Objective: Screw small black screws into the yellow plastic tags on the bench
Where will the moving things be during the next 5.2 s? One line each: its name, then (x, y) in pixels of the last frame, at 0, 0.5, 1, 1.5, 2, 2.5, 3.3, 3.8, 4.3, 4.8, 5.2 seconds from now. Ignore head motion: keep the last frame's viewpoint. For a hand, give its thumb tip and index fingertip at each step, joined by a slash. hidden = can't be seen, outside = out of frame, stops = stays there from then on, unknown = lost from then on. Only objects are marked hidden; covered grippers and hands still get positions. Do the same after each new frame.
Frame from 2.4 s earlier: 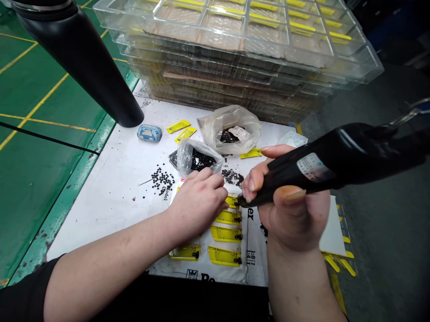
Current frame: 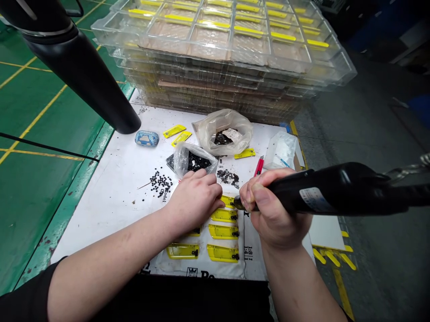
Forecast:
black electric screwdriver: (310, 186) (309, 185) (350, 199) (323, 198) (335, 203) (335, 206) (267, 227) (286, 231) (317, 237) (293, 212) (285, 210)
left hand: (225, 203)/(213, 199) (223, 204)/(214, 199) (223, 205)/(211, 201) (208, 178)/(203, 167) (198, 168)/(199, 163) (190, 165)/(195, 167) (230, 219)/(225, 218) (233, 224)/(232, 222) (237, 235)/(233, 212) (225, 216)/(214, 217) (223, 216)/(214, 216)

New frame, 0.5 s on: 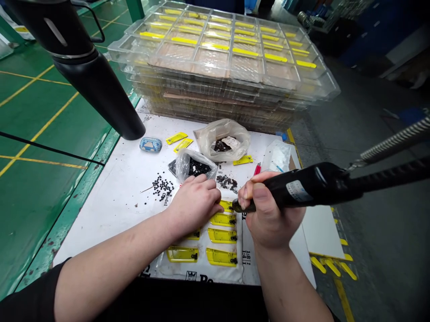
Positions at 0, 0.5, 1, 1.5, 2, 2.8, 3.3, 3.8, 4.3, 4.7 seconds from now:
black electric screwdriver: (299, 189) (331, 200) (311, 200) (320, 204) (319, 206) (263, 228) (279, 230) (304, 234) (283, 211) (277, 210)
left hand: (223, 208)/(214, 203) (223, 209)/(211, 205) (209, 183)/(204, 172) (199, 173)/(201, 168) (192, 170)/(196, 171) (230, 222)/(225, 221) (232, 226)/(231, 225) (236, 237)/(232, 216) (224, 220)/(214, 221) (223, 219)/(214, 220)
right hand: (254, 185)/(255, 178) (284, 197)/(291, 174) (261, 193)/(275, 172) (262, 195)/(278, 174) (267, 199)/(280, 175) (355, 253)/(331, 226) unknown

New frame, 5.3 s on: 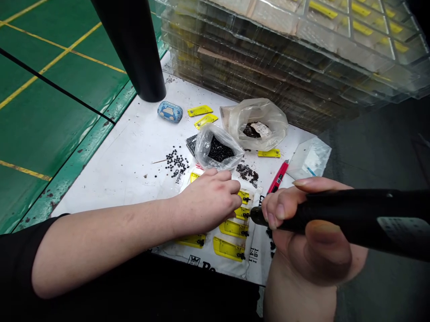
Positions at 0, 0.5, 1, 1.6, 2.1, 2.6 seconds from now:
black electric screwdriver: (359, 217) (334, 244) (330, 240) (328, 235) (325, 236) (323, 236)
right hand: (319, 227)/(307, 185) (355, 296)/(321, 231) (354, 286)/(321, 228) (342, 263)/(314, 219) unknown

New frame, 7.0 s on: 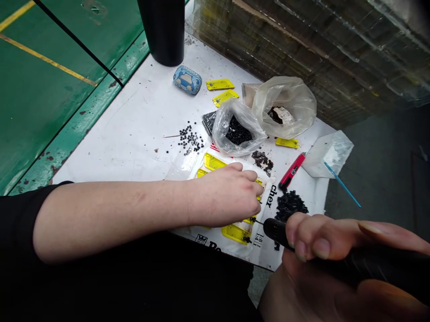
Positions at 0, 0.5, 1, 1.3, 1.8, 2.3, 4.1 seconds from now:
black electric screwdriver: (363, 266) (303, 245) (277, 235) (277, 234) (332, 274) (334, 276) outside
left hand: (245, 208)/(240, 210) (247, 210)/(239, 211) (252, 211)/(241, 213) (251, 211)/(241, 212) (248, 211)/(241, 212) (249, 211)/(240, 212) (246, 158)/(240, 139)

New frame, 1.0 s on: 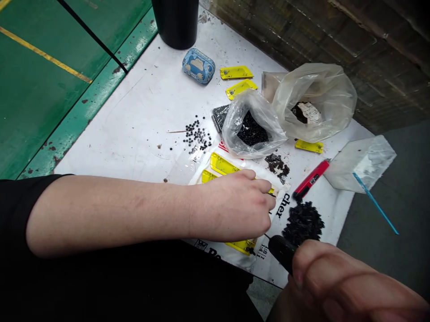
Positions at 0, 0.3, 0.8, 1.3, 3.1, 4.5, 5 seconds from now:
black electric screwdriver: (286, 254) (286, 254) outside outside hidden hidden hidden
left hand: (258, 221)/(246, 222) (258, 221)/(247, 221) (255, 221)/(246, 220) (255, 220)/(245, 220) (259, 162)/(254, 139) (275, 285)/(271, 271) (277, 280)/(275, 275)
right hand: outside outside outside/(344, 317) outside/(353, 307) unknown

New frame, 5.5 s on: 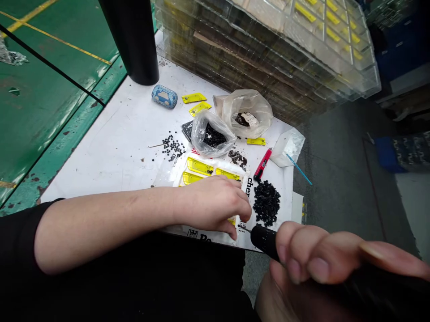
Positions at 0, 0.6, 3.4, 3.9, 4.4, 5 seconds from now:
black electric screwdriver: (359, 284) (300, 265) hidden (295, 252) (396, 172) (342, 143)
left hand: (238, 239)/(240, 226) (226, 217)/(221, 223) (227, 219)/(221, 224) (225, 218)/(221, 221) (223, 228)/(218, 221) (218, 157)/(216, 145)
right hand: outside/(364, 264) (332, 304)/(296, 261) unknown

